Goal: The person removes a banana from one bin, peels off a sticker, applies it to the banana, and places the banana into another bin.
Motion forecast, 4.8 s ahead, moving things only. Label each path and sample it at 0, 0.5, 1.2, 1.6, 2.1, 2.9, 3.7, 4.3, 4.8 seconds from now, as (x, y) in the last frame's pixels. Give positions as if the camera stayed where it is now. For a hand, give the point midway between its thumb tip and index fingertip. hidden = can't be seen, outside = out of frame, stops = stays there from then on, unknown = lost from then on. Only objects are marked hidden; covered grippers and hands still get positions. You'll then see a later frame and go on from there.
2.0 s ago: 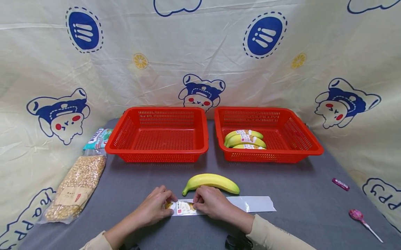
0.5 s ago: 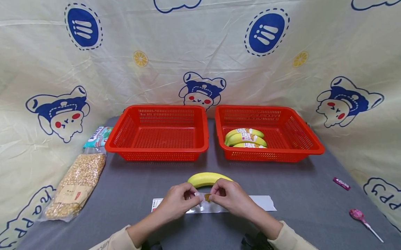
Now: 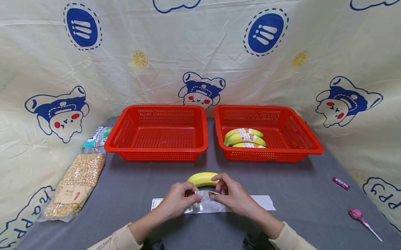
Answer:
printed label sticker: (206, 196) (209, 183) (212, 178) (212, 179) (210, 177) (206, 175) (205, 175) (206, 175) (208, 176)
left hand: (208, 196) (210, 181) (213, 176) (213, 177) (210, 175) (208, 172) (207, 173) (207, 173) (213, 175)
right hand: (218, 189) (224, 184) (228, 179) (228, 179) (225, 179) (218, 175) (216, 177) (219, 176) (220, 177)

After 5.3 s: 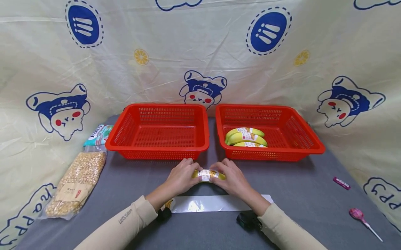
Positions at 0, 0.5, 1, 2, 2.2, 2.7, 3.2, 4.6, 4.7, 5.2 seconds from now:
yellow banana: (207, 175) (207, 175) (207, 175) (207, 175) (206, 176) (205, 177) (205, 178) (206, 179) (206, 179) (230, 146)
printed label sticker: (207, 175) (208, 175) (208, 174) (207, 174) (207, 175) (206, 176) (205, 177) (206, 177) (206, 177) (228, 145)
left hand: (208, 174) (209, 173) (210, 175) (207, 174) (206, 175) (198, 178) (199, 179) (199, 179) (199, 178) (218, 150)
right hand: (217, 174) (216, 175) (217, 176) (220, 176) (221, 177) (219, 179) (228, 173) (274, 150) stops

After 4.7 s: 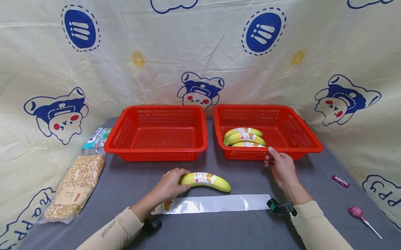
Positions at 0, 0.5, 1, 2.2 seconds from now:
yellow banana: (205, 179) (228, 147) (250, 130) (250, 140)
printed label sticker: (205, 178) (226, 145) (250, 128) (252, 140)
left hand: (198, 179) (216, 151) (239, 131) (244, 139)

